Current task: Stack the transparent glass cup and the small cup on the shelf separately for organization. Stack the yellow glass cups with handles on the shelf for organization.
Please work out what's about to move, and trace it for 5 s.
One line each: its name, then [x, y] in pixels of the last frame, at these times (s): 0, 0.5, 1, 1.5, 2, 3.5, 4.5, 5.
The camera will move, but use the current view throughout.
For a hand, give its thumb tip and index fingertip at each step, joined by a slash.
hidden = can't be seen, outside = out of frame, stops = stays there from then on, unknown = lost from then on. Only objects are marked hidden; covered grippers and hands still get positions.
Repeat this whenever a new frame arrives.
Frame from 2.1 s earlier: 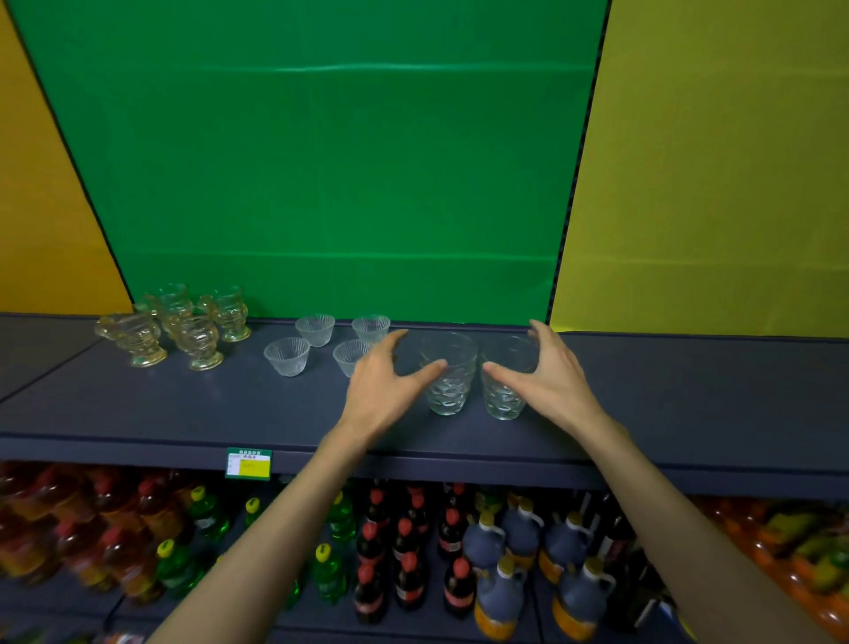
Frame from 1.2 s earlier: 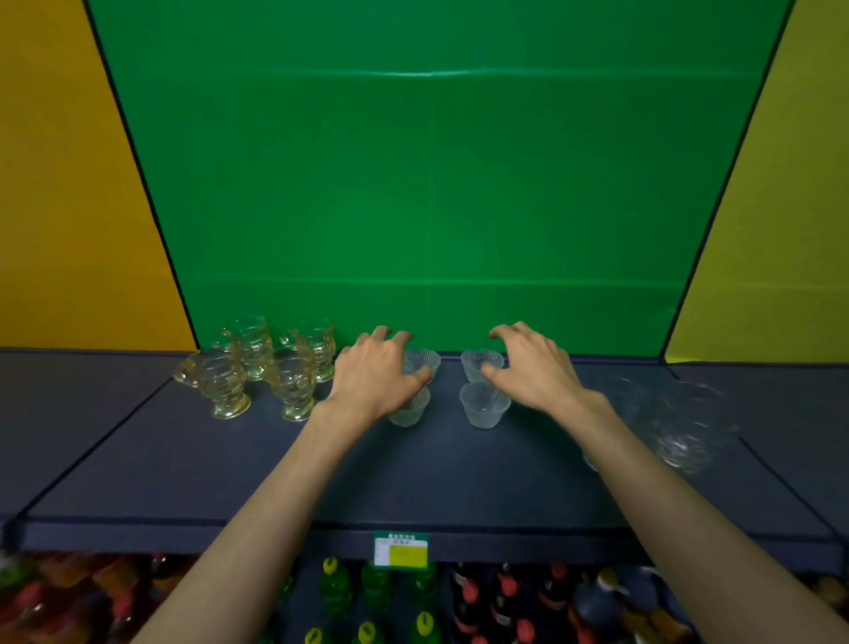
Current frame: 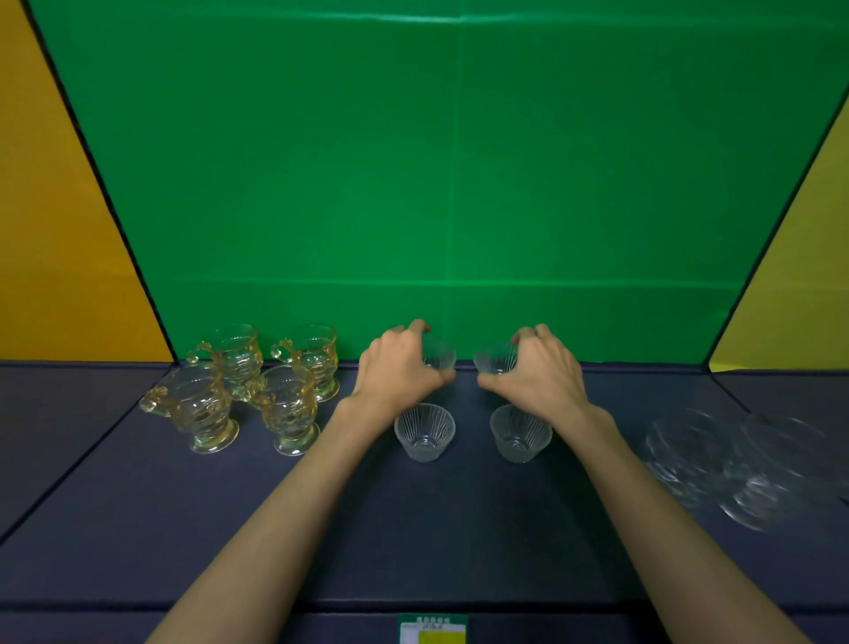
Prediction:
small ribbed glass cup: [435, 360] [434, 383] [429, 417] [420, 430] [416, 470] [413, 490] stops
small ribbed glass cup: [495, 361] [510, 390] [499, 420] [498, 433] [506, 479] [484, 500] stops
small ribbed glass cup: [424, 432] [424, 432] [429, 433] [420, 446] [416, 488] [411, 514] stops
small ribbed glass cup: [520, 433] [520, 433] [500, 440] [497, 451] [507, 499] [489, 517] stops
left hand: [452, 368]/[423, 326] [453, 392]/[419, 346] [448, 430]/[413, 387] [444, 466]/[410, 417] [446, 514]/[403, 456] [333, 488]/[310, 424] [171, 431]/[168, 376] [189, 442]/[183, 399]
right hand: [478, 376]/[517, 345] [489, 410]/[529, 369] [482, 441]/[519, 402] [471, 463]/[502, 425] [481, 523]/[513, 470] [424, 477]/[440, 416] [247, 422]/[302, 387] [238, 438]/[290, 406]

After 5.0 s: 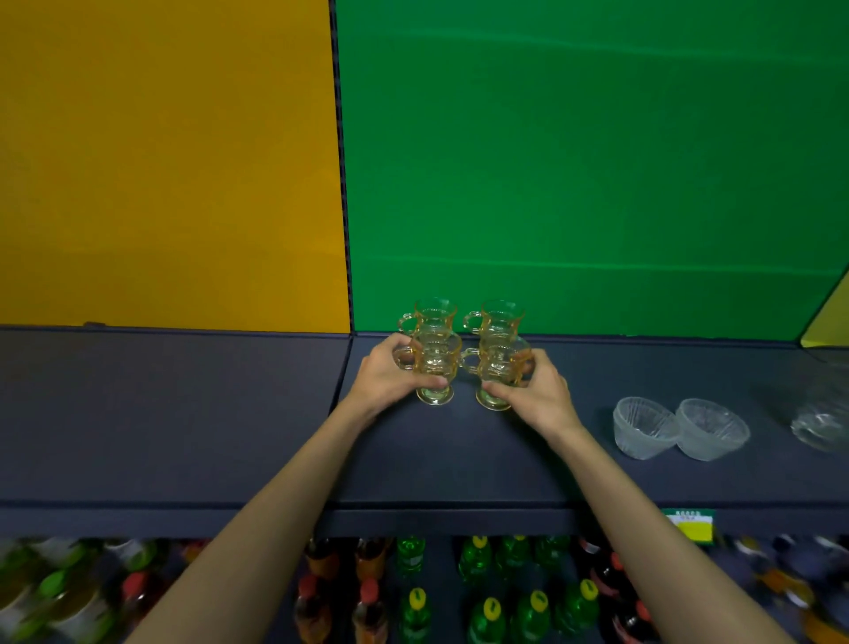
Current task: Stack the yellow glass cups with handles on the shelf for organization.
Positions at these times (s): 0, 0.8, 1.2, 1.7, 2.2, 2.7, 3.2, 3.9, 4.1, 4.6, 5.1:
yellow glass cup with handle: [435, 365] [419, 414] stops
yellow glass cup with handle: [500, 370] [495, 414] [499, 419] stops
yellow glass cup with handle: [434, 317] [434, 317] [434, 317] [434, 317] [434, 317] [434, 317] [433, 329] [426, 348] [426, 355] stops
yellow glass cup with handle: [500, 319] [500, 319] [500, 319] [500, 319] [500, 319] [500, 319] [495, 329] [486, 348] [486, 353] [483, 358] [484, 359]
left hand: [451, 386]/[422, 354] [425, 447]/[397, 407] [431, 447]/[404, 409] [433, 456]/[402, 410] [395, 368]/[385, 339] [428, 328]/[411, 292] [446, 327]/[417, 289] [435, 359]/[419, 323] [431, 377]/[419, 334] [426, 389]/[413, 350] [423, 390]/[411, 353]
right hand: [481, 385]/[511, 361] [477, 440]/[503, 407] [480, 445]/[508, 414] [477, 446]/[506, 412] [501, 399]/[523, 359] [496, 332]/[515, 300] [482, 329]/[508, 301] [472, 348]/[491, 311] [473, 357]/[490, 318] [488, 378]/[491, 328] [492, 375]/[489, 333]

